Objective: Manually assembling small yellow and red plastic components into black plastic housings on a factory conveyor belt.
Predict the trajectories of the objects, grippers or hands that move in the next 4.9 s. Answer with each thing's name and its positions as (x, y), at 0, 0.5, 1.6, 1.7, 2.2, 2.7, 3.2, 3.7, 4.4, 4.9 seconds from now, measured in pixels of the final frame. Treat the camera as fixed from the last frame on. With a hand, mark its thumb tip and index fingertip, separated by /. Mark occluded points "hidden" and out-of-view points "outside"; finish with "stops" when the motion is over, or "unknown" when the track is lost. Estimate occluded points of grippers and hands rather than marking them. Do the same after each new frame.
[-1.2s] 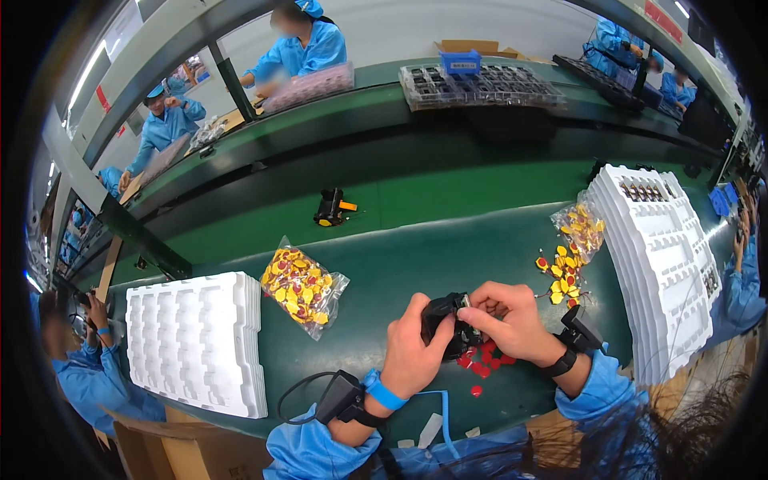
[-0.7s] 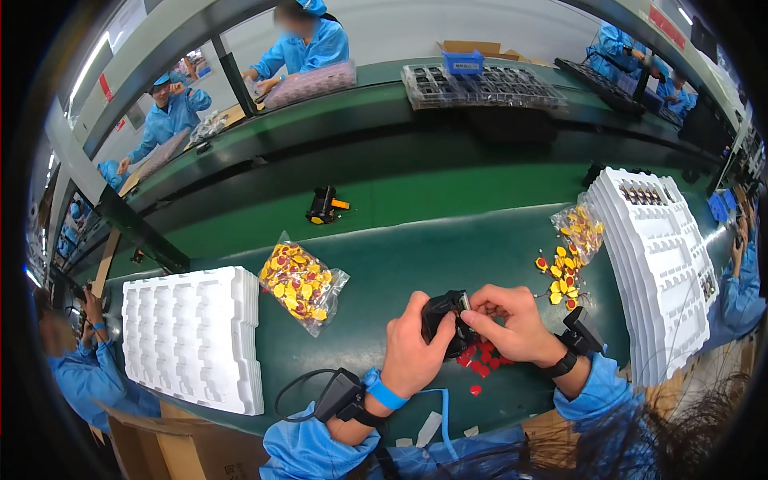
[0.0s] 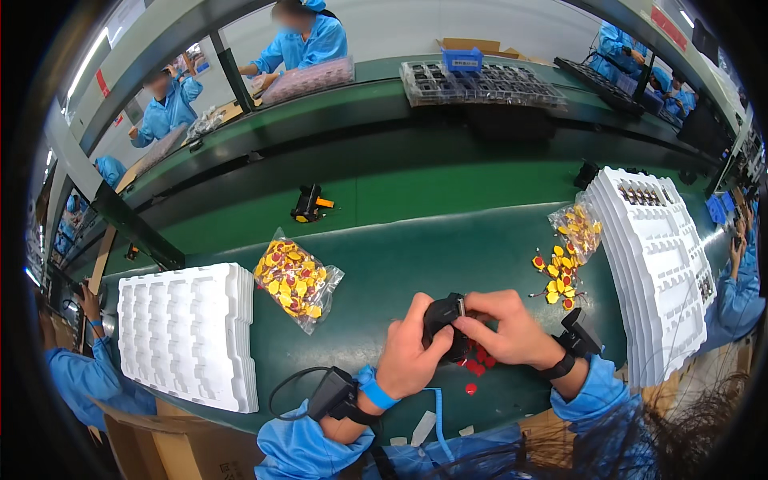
black plastic housing with yellow cap and orange tab: (445, 322) (445, 322) (444, 174) stops
small yellow plastic cap: hidden hidden hidden hidden hidden hidden (471, 337) (463, 321) (485, 278) (496, 252)
left hand: (449, 325)/(434, 318) (460, 323)/(442, 312) (454, 313)/(449, 315) (454, 321)/(449, 322) (454, 335)/(448, 336) (454, 338)/(452, 338) (455, 326)/(451, 329) (453, 320)/(461, 328) (445, 326)/(442, 324) (476, 332)/(463, 329)
right hand: (457, 322)/(467, 323) (460, 317)/(472, 322) (514, 163)/(521, 171) (536, 190)/(541, 196) (532, 263)/(542, 261) (539, 260)/(545, 257) (480, 341)/(478, 332) (468, 330)/(466, 335) (494, 272)/(498, 289) (503, 247)/(505, 263)

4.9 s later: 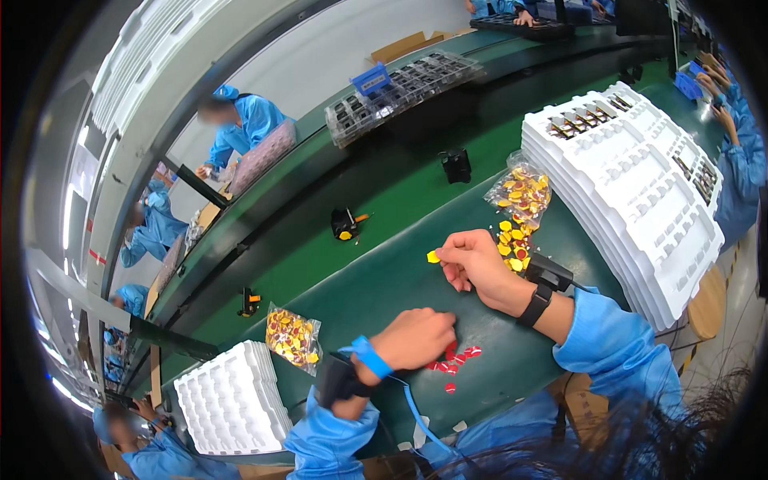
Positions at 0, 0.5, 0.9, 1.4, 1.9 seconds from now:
black plastic housing: (455, 166) (455, 166) (453, 166) (445, 260) (388, 324)
small yellow plastic cap: (433, 257) (451, 225) (467, 205) (434, 241) (421, 336)
left hand: (449, 332)/(439, 332) (416, 183)/(414, 205) (434, 150)/(442, 175) (412, 265)/(426, 269) (425, 342)/(422, 324)
right hand: (439, 250)/(446, 263) (454, 221)/(458, 236) (471, 201)/(476, 218) (447, 235)/(443, 249) (429, 335)/(436, 331)

